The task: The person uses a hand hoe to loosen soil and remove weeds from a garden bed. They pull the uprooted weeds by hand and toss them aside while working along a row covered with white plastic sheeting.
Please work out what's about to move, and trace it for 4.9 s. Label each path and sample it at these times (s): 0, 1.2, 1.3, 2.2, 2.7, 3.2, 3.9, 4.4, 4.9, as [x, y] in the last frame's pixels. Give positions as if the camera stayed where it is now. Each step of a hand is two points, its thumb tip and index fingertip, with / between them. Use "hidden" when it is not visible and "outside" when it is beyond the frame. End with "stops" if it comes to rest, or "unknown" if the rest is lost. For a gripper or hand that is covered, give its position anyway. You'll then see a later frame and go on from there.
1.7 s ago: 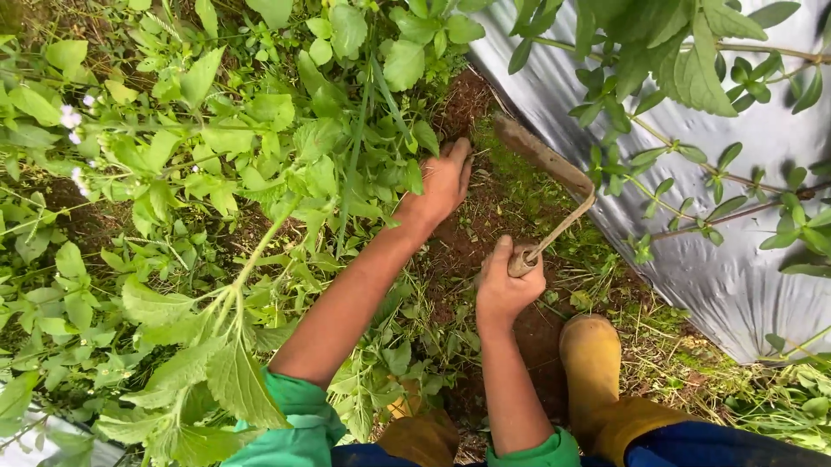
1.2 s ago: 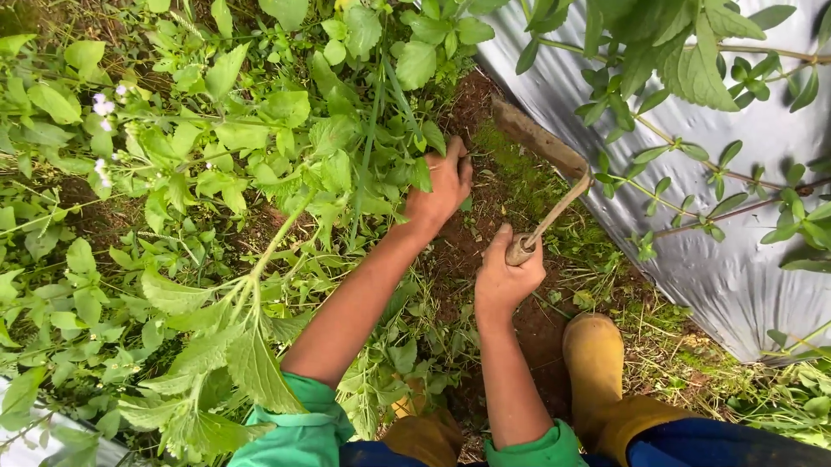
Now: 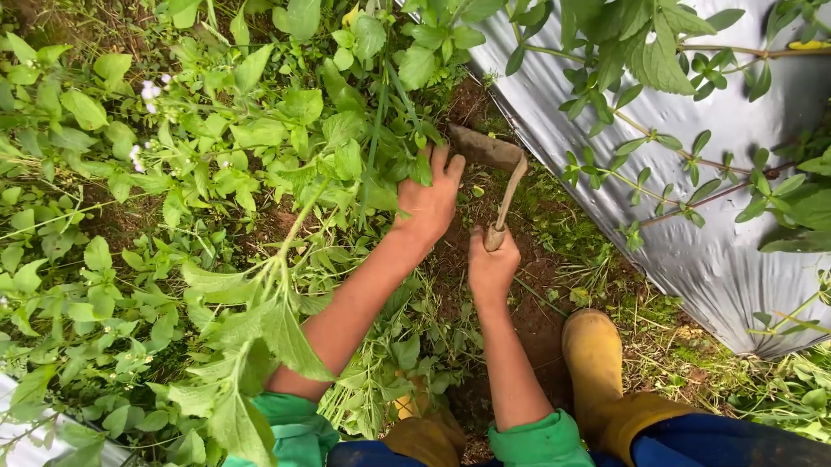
hand hoe with wooden handle: [512, 185] [496, 254] [503, 239] [507, 143] [455, 141] [465, 147] [483, 128] [485, 151] [458, 166]
bunch of uprooted leafy weeds: [390, 348] [390, 348] [390, 348] [390, 348] [363, 310] [361, 302] [360, 313] stops
left hand: [445, 183]/[447, 167] [384, 221]/[382, 223] [384, 221]/[383, 225] [371, 146]/[349, 119] [360, 184]/[364, 182] [357, 199]/[359, 179] [330, 257]/[335, 238] [339, 261]/[341, 250] [377, 258]/[371, 256]
right hand: [480, 232]/[480, 247] [455, 287]/[453, 302] [454, 274]/[451, 285] [446, 180]/[446, 203] [420, 183]/[422, 188] [433, 196]/[428, 205] [426, 175]/[422, 187] [433, 199]/[436, 209] [422, 217]/[422, 224]

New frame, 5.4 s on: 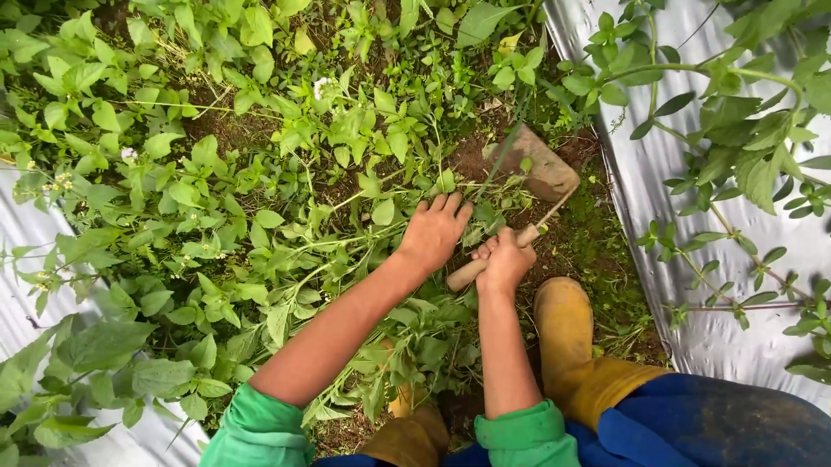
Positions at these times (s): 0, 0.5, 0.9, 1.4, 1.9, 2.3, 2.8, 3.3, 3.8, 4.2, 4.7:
hand hoe with wooden handle: [556, 208] [534, 227] [543, 218] [516, 228] [528, 222] [500, 226] [500, 231] [480, 244] [514, 241] [494, 279] [486, 272]
bunch of uprooted leafy weeds: [390, 296] [381, 300] [380, 298] [383, 295] [373, 300] [371, 304] [368, 318] [364, 320] [370, 320] [361, 331] [354, 337]
left hand: [452, 233]/[467, 208] [435, 235]/[466, 214] [436, 235]/[475, 211] [462, 231]/[479, 212] [424, 245]/[455, 223] [422, 252]/[455, 236] [426, 259]/[445, 247] [436, 246]/[449, 239] [431, 268]/[448, 241] [417, 285]/[440, 260] [403, 299]/[426, 281]
right hand: [494, 231]/[492, 231] [485, 240]/[483, 246] [490, 234]/[487, 239] [470, 246]/[469, 252] [480, 244]/[481, 254] [457, 252]/[455, 256] [458, 257]/[457, 259] [436, 271]/[436, 276] [468, 260]/[472, 270] [459, 291]/[458, 297] [458, 290]/[457, 293]

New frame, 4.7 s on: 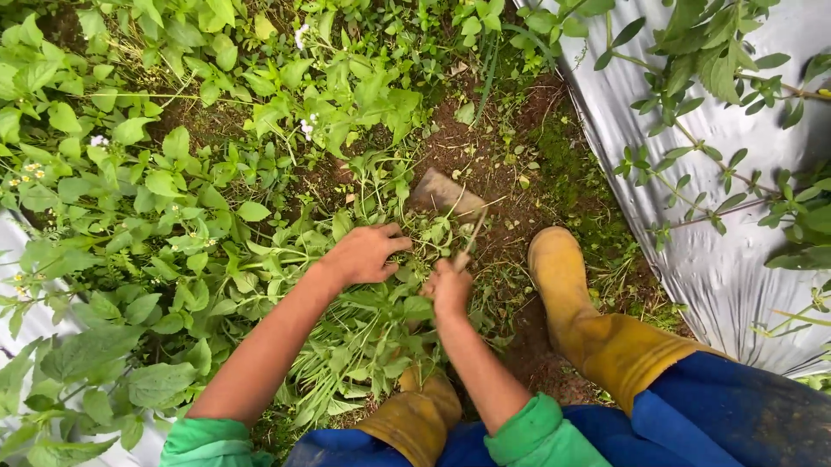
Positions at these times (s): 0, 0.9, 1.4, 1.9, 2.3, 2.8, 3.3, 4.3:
hand hoe with wooden handle: [475, 231] [468, 177] [432, 193] [436, 191] [434, 223] [473, 167] [483, 248] [421, 178]
bunch of uprooted leafy weeds: [357, 309] [353, 316] [355, 304] [360, 305] [384, 306] [366, 316] [397, 300] [361, 321]
left hand: [399, 267]/[418, 247] [378, 277]/[397, 266] [392, 222]/[401, 207] [395, 230]/[413, 218] [417, 240]/[429, 229] [415, 266]/[423, 250] [455, 270]/[468, 256] [444, 289]/[420, 253]
right hand: [451, 254]/[450, 257] [437, 212]/[434, 215] [418, 230]/[417, 234] [416, 231]/[415, 237] [428, 265]/[430, 271] [451, 210]/[455, 216] [464, 288]/[464, 292] [434, 221]/[437, 227]

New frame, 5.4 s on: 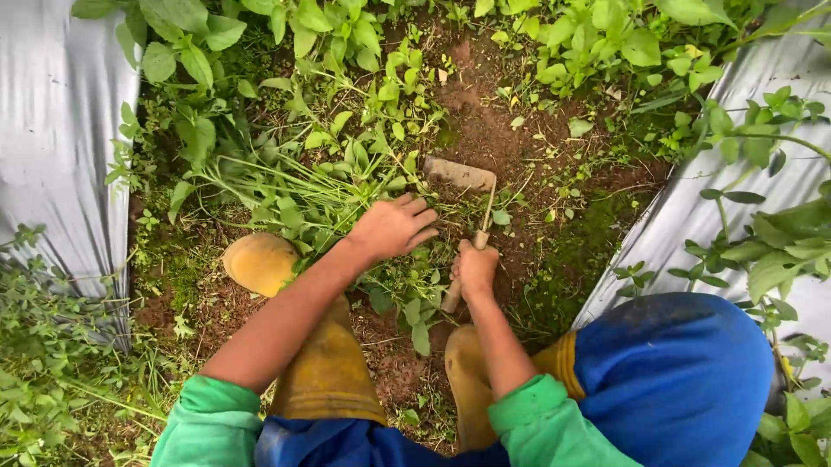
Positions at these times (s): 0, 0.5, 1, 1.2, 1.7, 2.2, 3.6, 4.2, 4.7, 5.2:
hand hoe with wooden handle: [490, 208] [483, 220] [538, 221] [507, 259] [471, 266] [456, 281] [480, 245] [399, 323] [466, 275] [432, 318]
bunch of uprooted leafy weeds: [340, 214] [344, 206] [348, 227] [342, 226] [344, 232] [322, 218] [323, 245] [273, 294] [220, 341] [232, 350]
left hand: [438, 237]/[435, 223] [444, 242]/[453, 209] [428, 266]/[442, 240] [425, 293]/[431, 269] [430, 274]/[436, 255] [403, 259]/[401, 230] [379, 298]/[384, 271] [338, 337]/[350, 315] [295, 364]/[304, 356] [399, 299]/[407, 286]
right hand: [462, 246]/[459, 249] [454, 262]/[451, 268] [497, 246]/[495, 251] [469, 286]/[471, 295] [444, 298]/[443, 303] [434, 311]/[430, 316] [450, 276]/[446, 284] [375, 351]/[372, 355] [424, 303]/[425, 303] [399, 338]/[397, 346]

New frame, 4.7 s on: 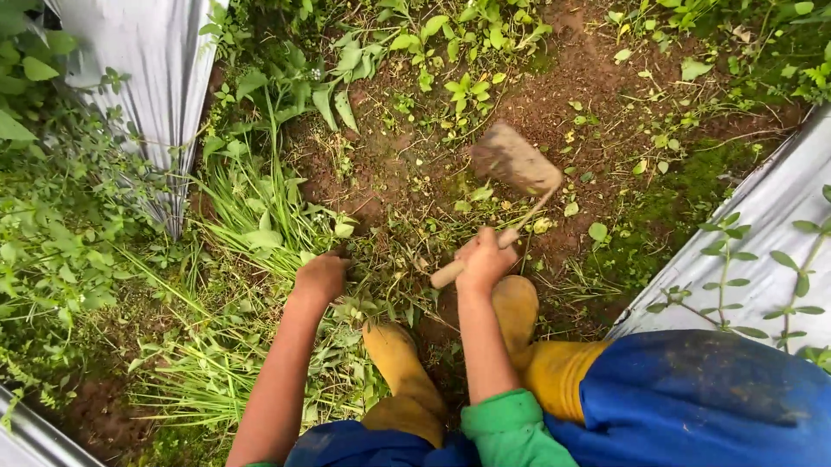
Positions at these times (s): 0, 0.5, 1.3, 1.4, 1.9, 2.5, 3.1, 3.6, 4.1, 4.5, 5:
hand hoe with wooden handle: [535, 209] [484, 259] [518, 255] [524, 242] [577, 254] [543, 252] [480, 258] [579, 254] [561, 238] [542, 247] [559, 227]
left hand: [335, 282]/[344, 278] [459, 221]/[470, 209] [472, 228]/[475, 217] [477, 233]/[483, 219] [482, 242]/[492, 222] [469, 252]/[475, 236] [412, 273]/[416, 264] [415, 247]/[417, 244] [441, 260]/[446, 243] [376, 275]/[374, 276] [337, 267]/[329, 256]
right hand: [483, 234]/[484, 234] [446, 274]/[443, 281] [473, 264]/[472, 271] [475, 260]/[473, 269] [511, 253]/[508, 263] [494, 260]/[494, 271] [444, 277]/[443, 286] [527, 254]/[526, 265] [506, 249]/[506, 261] [495, 261]/[496, 273] [511, 229]/[513, 243]

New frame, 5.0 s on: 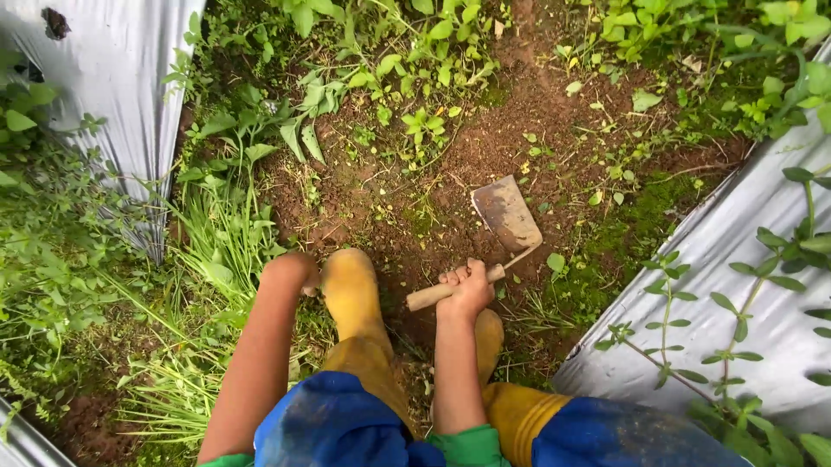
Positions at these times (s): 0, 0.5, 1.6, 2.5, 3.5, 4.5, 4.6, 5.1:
hand hoe with wooden handle: [518, 257] [466, 201] [456, 181] [452, 170] [417, 179] [477, 163] [468, 154] [509, 106]
left hand: [308, 289]/[302, 278] [411, 154]/[396, 132] [401, 164]/[401, 168] [371, 146]/[374, 148] [352, 141]/[353, 129] [394, 183]/[408, 175] [398, 190]/[408, 184] [386, 151]/[393, 150]
right hand: [471, 257]/[472, 271] [414, 214]/[414, 223] [412, 178]/[406, 186] [402, 168]/[394, 177] [370, 185]/[367, 191] [436, 153]/[434, 168] [429, 145]/[428, 160] [456, 110]/[456, 121]

